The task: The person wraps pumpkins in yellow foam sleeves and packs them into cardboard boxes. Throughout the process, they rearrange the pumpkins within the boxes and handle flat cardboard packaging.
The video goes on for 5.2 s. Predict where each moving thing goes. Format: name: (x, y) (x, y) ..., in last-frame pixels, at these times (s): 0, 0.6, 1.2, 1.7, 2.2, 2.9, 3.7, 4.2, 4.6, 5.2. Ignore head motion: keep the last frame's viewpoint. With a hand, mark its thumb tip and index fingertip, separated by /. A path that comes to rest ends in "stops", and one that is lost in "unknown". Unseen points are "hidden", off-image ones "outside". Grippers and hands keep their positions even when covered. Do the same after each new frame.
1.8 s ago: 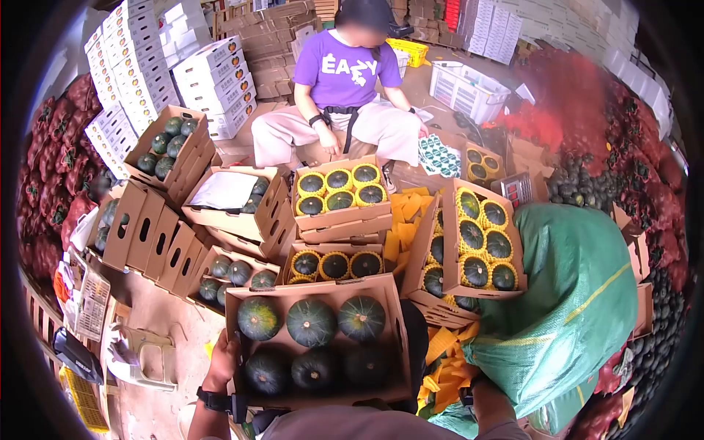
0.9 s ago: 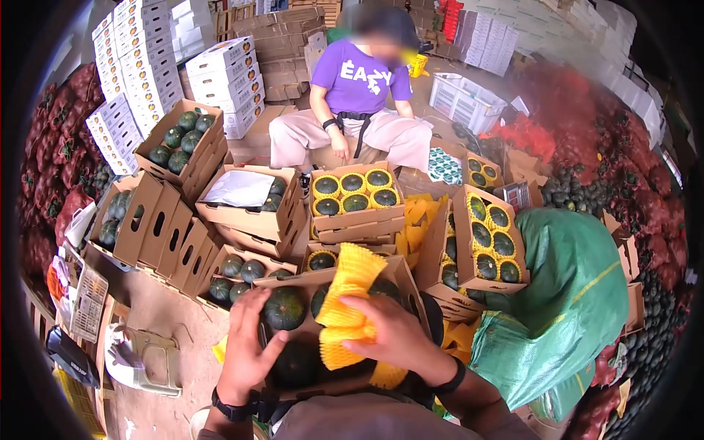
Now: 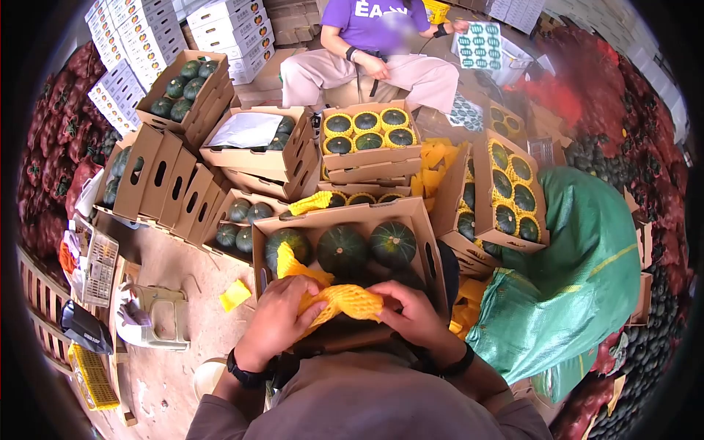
dark green pumpkin: (402, 294) (402, 294) (402, 294) (402, 294) (402, 294) (402, 294) (402, 294) (394, 273) (364, 319) (370, 285)
yellow foam net sleeve: (350, 301) (377, 290) (405, 290) (405, 281) (398, 312) (397, 282) (362, 306) (345, 280) (358, 268) (375, 251)
left hand: (322, 310)/(314, 289) (380, 290)/(374, 282) (413, 293)/(392, 264) (363, 275)/(375, 260) (366, 291)/(377, 291) (354, 259)/(375, 252) (260, 295)/(368, 274) (357, 309)/(350, 259) (319, 336)/(362, 286) (366, 301)/(347, 251)
right hand: (375, 316)/(370, 286) (409, 279)/(392, 263) (399, 282)/(402, 263) (437, 263)/(414, 257) (424, 286)/(414, 302) (446, 269)/(413, 255) (369, 312)/(363, 305) (383, 302)/(399, 252) (383, 291)/(361, 277) (388, 282)/(391, 244)

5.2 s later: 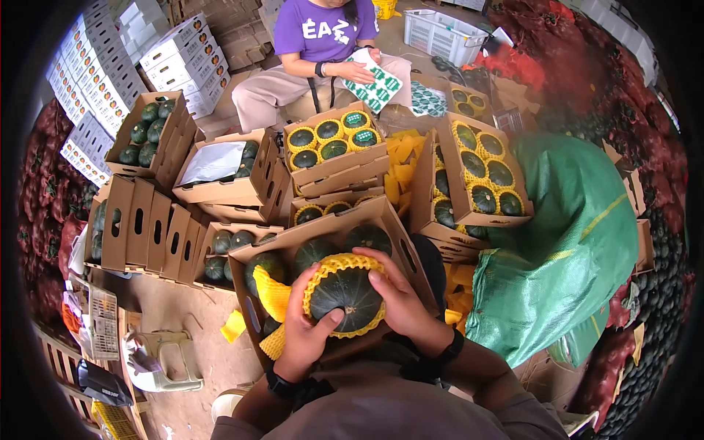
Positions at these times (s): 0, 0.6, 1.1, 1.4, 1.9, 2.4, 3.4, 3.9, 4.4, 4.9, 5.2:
dark green pumpkin: (344, 297) (369, 302) (385, 293) stops
dark green pumpkin: (368, 241) (368, 241) (368, 241) (368, 241) (368, 241) (368, 241) (353, 278) (351, 282) (353, 236) (361, 244) (363, 241)
yellow foam net sleeve: (344, 262) (362, 303) (367, 291) (386, 268) stops
yellow foam net sleeve: (273, 343) (313, 328) (300, 319) (339, 339) (381, 288) (363, 339) (349, 251) (318, 285) (339, 236) (342, 245) (340, 245)
yellow foam net sleeve: (272, 295) (272, 295) (272, 295) (272, 295) (272, 295) (272, 295) (272, 295) (272, 295) (288, 307) (285, 316) (287, 321)
left hand: (343, 313)/(317, 266) (319, 330)/(320, 292) (294, 336)/(291, 318) (340, 339)/(324, 321) (347, 289)/(361, 283) (353, 307)/(354, 310) (311, 247)/(340, 242) (298, 268)/(319, 244) (286, 308)/(289, 280) (281, 316)/(276, 295) (285, 326)/(275, 302)
right hand: (361, 291)/(358, 252) (375, 339)/(364, 268) (379, 312)/(371, 275) (355, 333)/(342, 319) (400, 259)/(387, 251) (375, 309)/(368, 306) (381, 241)/(363, 249) (367, 272)/(365, 235) (350, 266)/(339, 222) (355, 264)/(346, 238) (346, 316)/(335, 295)

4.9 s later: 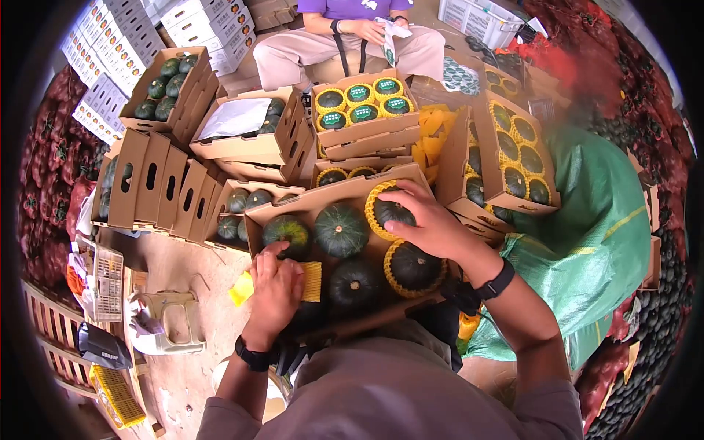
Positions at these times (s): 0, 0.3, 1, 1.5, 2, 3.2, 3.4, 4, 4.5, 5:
open cardboard box of pumpkins: (348, 253) (348, 253) (348, 253) (348, 253) (348, 253) (348, 253) (348, 253) (348, 253) (353, 250) (365, 245)
dark green pumpkin: (354, 285) (354, 285) (354, 285) hidden hidden (373, 283) (364, 272) (350, 275) (358, 278) (358, 278)
yellow foam net sleeve: (306, 282) (307, 287) (358, 310) (409, 251) (363, 293) (382, 318) (372, 311) (340, 277) (352, 257) (352, 257)
left hand: (301, 281)/(298, 258) (304, 292)/(295, 266) (361, 305)/(336, 302) (383, 275)/(388, 269) (350, 284)/(343, 276) (341, 248)/(352, 227) (334, 252)/(325, 219) (323, 310)/(316, 265) (334, 313)/(323, 285) (371, 307)/(361, 255)
right hand: (389, 230)/(382, 202) (375, 287)/(365, 262) (369, 292)/(355, 288) (422, 227)/(410, 211) (388, 259)/(369, 257) (408, 260)/(399, 242) (381, 266)/(381, 228) (354, 311)/(339, 257) (470, 258)/(468, 252) (494, 266)/(493, 263)

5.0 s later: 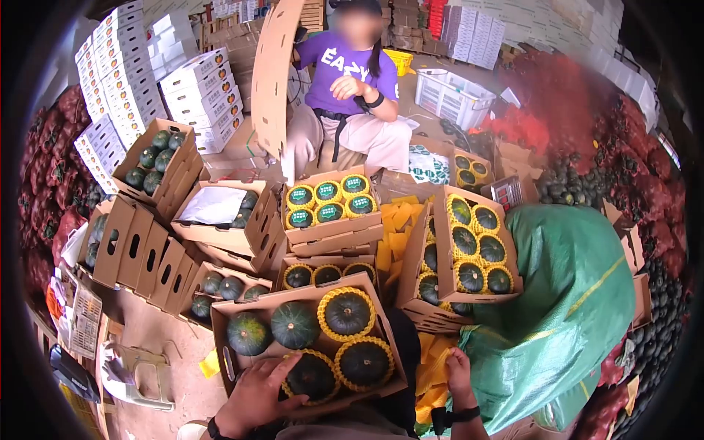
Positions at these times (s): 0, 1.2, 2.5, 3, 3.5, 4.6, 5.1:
open cardboard box of pumpkins: (308, 346) (285, 349) stops
yellow foam net sleeve: (438, 365) (338, 401) (324, 399) (327, 360) (329, 356) hidden hidden
left hand: (307, 399)/(299, 357) (333, 413)/(322, 400) (317, 407)/(313, 388) (302, 378)/(310, 362) (310, 374)/(318, 368) unknown
right hand: (448, 359)/(446, 356) (358, 390)/(344, 383) (317, 391)/(308, 388) (346, 351)/(342, 345) (351, 368)/(341, 356) unknown

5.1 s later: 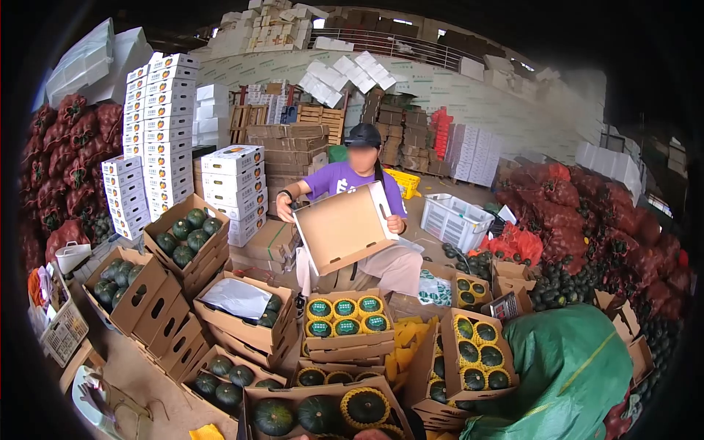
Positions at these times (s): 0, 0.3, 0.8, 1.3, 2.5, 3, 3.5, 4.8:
open cardboard box of pumpkins: (323, 420) (323, 420) (323, 420) (323, 420) (323, 420) (323, 420) (323, 420) (338, 430)
dark green pumpkin: (318, 414) (318, 414) (318, 414) (327, 426) (335, 425) (335, 431) (315, 412) (322, 414)
yellow foam net sleeve: hidden hidden outside (326, 425) (327, 401) (330, 432) (300, 408) (301, 416)

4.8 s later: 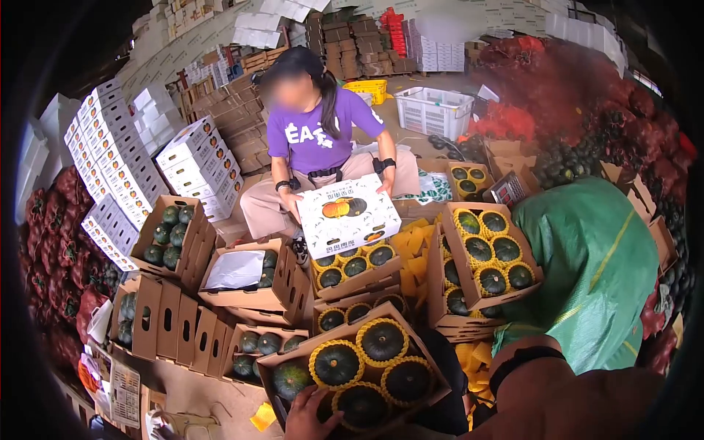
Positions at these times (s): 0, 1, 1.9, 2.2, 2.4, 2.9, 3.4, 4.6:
green pumpkin with yellow patch: (292, 379) (292, 379) (292, 379) (292, 379) (292, 379) (292, 379) (292, 379) (321, 403)
yellow foam net sleeve: hidden (477, 368) (390, 417) (376, 430) (365, 431) (349, 406) outside (321, 419)
left hand: (340, 414)/(328, 391) (353, 414)/(343, 389) (391, 420)/(390, 403) (372, 430)/(346, 429) (362, 431)/(336, 428) (336, 420)/(345, 420) (327, 429)/(326, 429) (274, 388)/(291, 371)
right hand: outside (470, 363)/(467, 361) (421, 406)/(411, 399) (394, 419)/(383, 414) (383, 426)/(371, 419) (361, 373)/(353, 366) (335, 439)/(336, 435) (326, 377)/(317, 370)

